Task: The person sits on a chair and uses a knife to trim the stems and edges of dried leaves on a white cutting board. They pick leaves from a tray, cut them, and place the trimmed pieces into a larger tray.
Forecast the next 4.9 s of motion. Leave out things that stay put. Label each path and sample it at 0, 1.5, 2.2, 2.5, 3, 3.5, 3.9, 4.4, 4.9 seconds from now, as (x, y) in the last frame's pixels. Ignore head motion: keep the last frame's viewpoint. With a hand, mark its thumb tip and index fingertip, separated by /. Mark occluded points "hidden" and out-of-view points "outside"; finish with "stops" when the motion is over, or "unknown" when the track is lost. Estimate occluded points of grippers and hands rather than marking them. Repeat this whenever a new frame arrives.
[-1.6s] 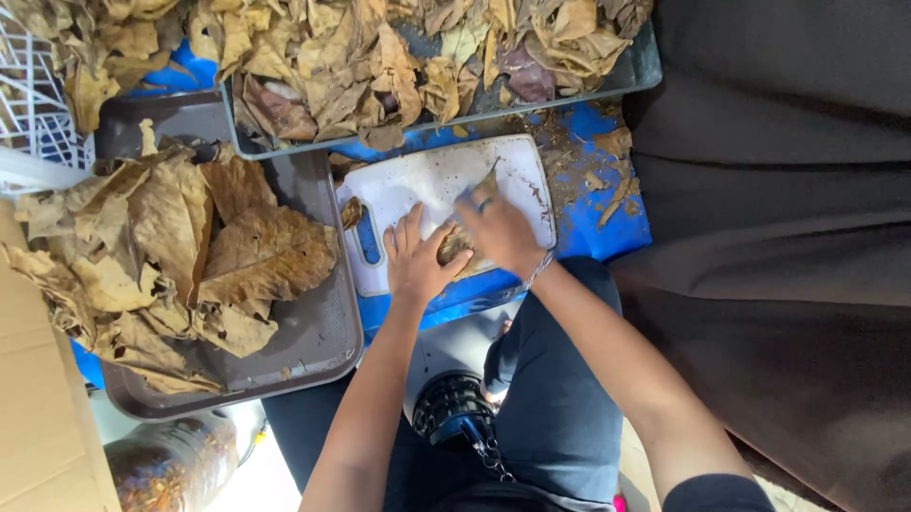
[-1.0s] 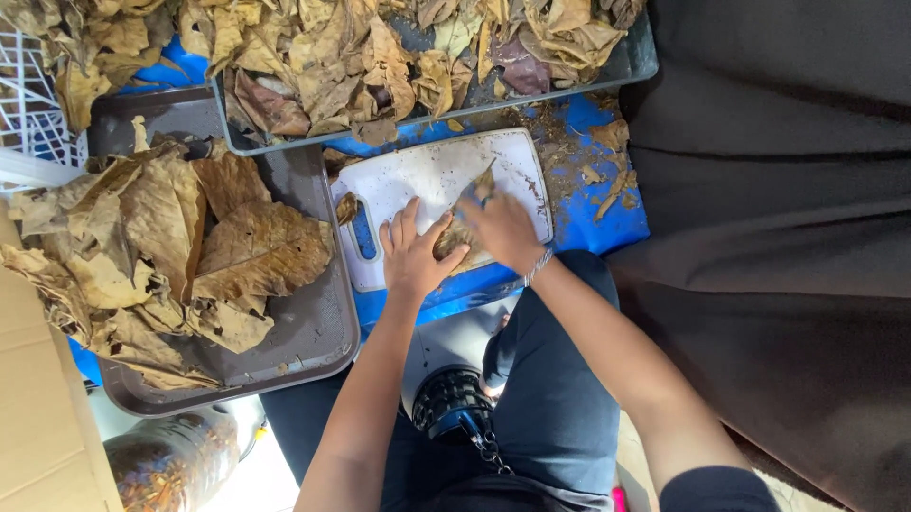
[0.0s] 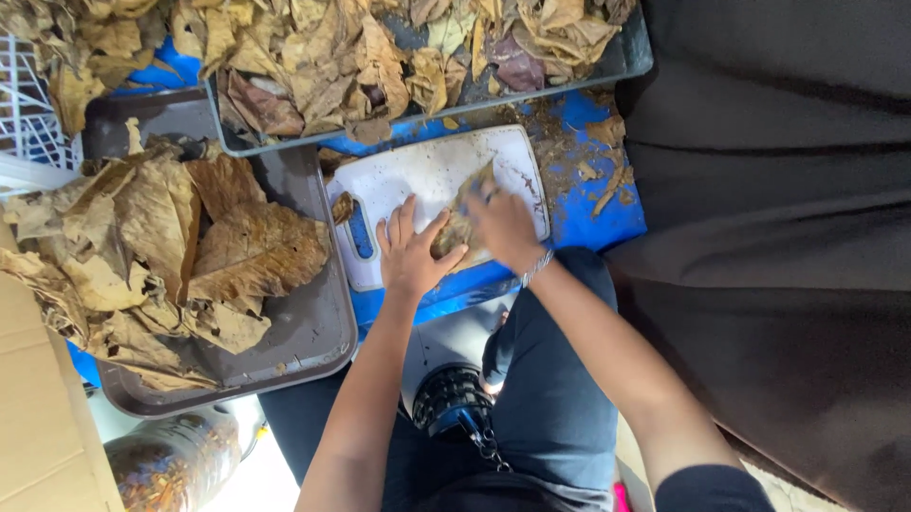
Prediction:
small tan dried leaf: (465, 219) (464, 227) (459, 199) (449, 210) (452, 213) (451, 213) (453, 215) (452, 214) (450, 208)
small blue-gray cloth: (478, 196) (507, 191) (460, 214) (487, 183) (472, 185) (466, 181) (477, 177) (475, 183) (466, 182)
left hand: (462, 248)/(445, 215) (437, 216)/(442, 194) (426, 232)/(417, 233) (423, 244)/(415, 248) stops
right hand: (470, 220)/(466, 203) (507, 193)/(501, 179) (459, 222)/(451, 206) (475, 198)/(471, 183) (462, 206)/(461, 185) (459, 200)/(454, 183) (467, 189)/(464, 171) (462, 198)/(461, 182) (454, 195)/(459, 182)

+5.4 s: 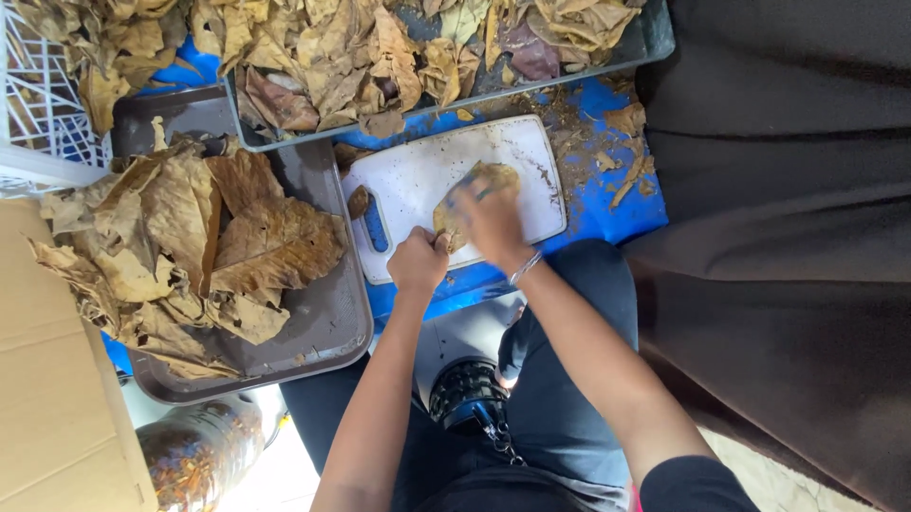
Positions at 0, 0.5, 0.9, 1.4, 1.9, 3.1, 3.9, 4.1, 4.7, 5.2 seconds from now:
small blue-gray cloth: (467, 195) (455, 212) (480, 183) (463, 208) (454, 227) (490, 184) (482, 165) (515, 157) (566, 182) (472, 215)
left hand: (440, 238)/(431, 246) (439, 237)/(430, 246) (439, 238)/(430, 246) (438, 239)/(429, 246) (436, 238)/(427, 246) (439, 237)/(430, 245) (442, 237)/(432, 246) (442, 235)/(431, 244) (432, 225)/(439, 235) (457, 256)/(450, 246)
right hand: (462, 210)/(461, 195) (455, 219)/(454, 207) (475, 199)/(475, 184) (465, 221)/(461, 206) (455, 236)/(450, 221) (481, 200)/(482, 186) (472, 181)/(471, 167) (514, 158)/(514, 149) (573, 171)/(565, 173) (465, 217)/(461, 208)

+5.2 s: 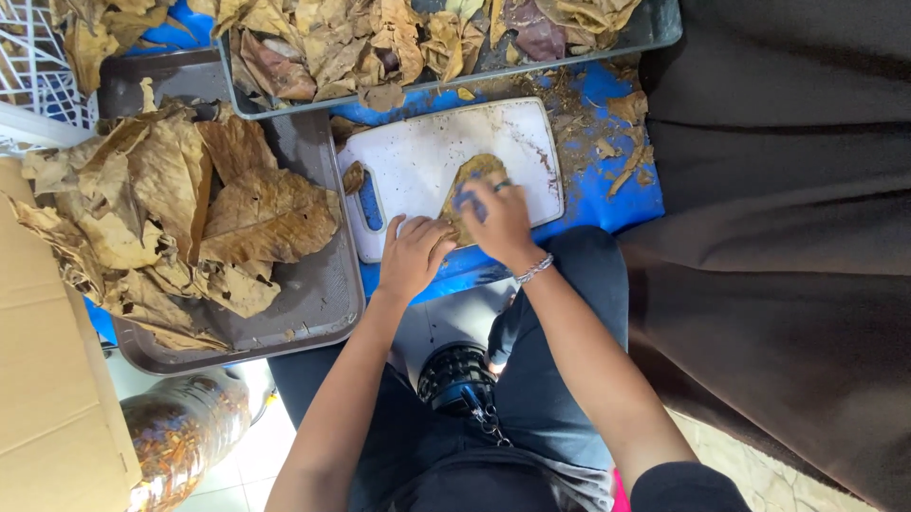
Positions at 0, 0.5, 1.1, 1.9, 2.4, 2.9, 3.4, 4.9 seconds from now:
small tan dried leaf: (468, 195) (470, 198) (467, 211) (471, 201) (460, 213) (463, 211) (464, 207) (468, 199)
small blue-gray cloth: (473, 201) (465, 222) (492, 197) (457, 208) (468, 187) (478, 174) stops
left hand: (456, 242)/(449, 232) (455, 242)/(448, 218) (464, 251)/(449, 210) (456, 234)/(444, 213) (456, 238)/(439, 216) (454, 233)/(437, 223) (452, 229)/(438, 232) (446, 229)/(438, 236)
right hand: (465, 202)/(462, 193) (469, 225)/(461, 212) (487, 213)/(484, 203) (456, 216)/(443, 202) (458, 197)/(458, 191) (471, 187)/(468, 174) stops

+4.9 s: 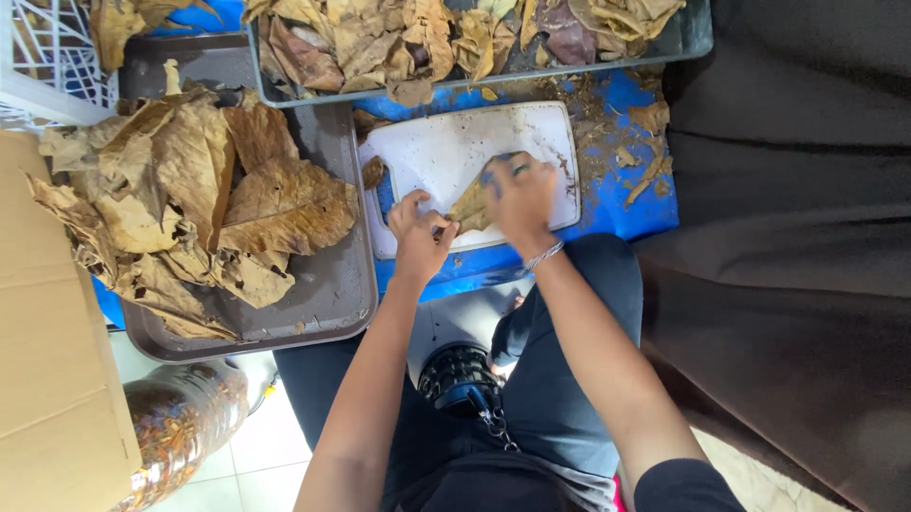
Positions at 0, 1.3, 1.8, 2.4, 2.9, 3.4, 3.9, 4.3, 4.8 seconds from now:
small blue-gray cloth: (497, 175) (500, 185) (514, 188) (520, 183) (499, 168) (500, 154) (510, 153) (492, 172) (508, 176)
right hand: (490, 188)/(490, 174) (494, 201)/(494, 187) (506, 202)/(505, 189) (510, 189)/(512, 178) (491, 178)/(490, 167) (489, 171)/(490, 158) (500, 164)/(501, 153) (489, 187)/(486, 174) (500, 189)/(497, 175)

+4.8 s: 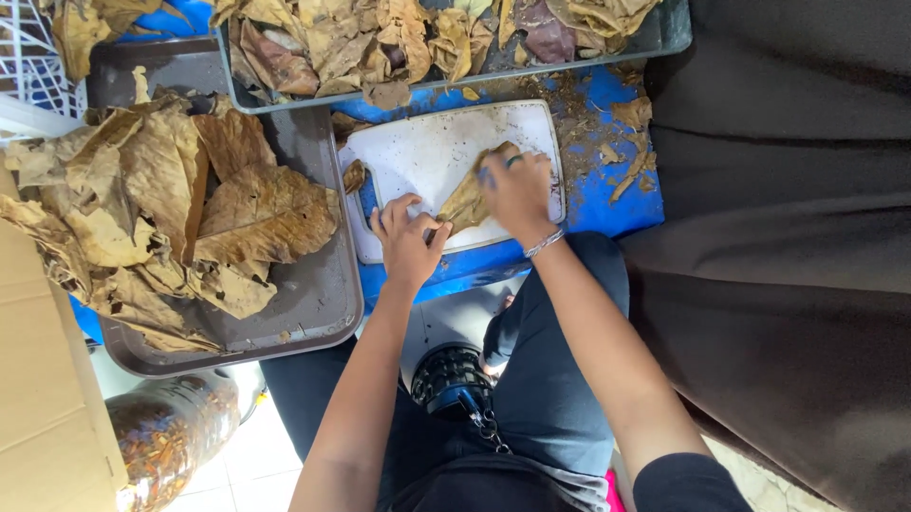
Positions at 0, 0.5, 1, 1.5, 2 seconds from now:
small blue-gray cloth: (492, 172) (494, 178) (477, 165) (489, 160) (475, 168)

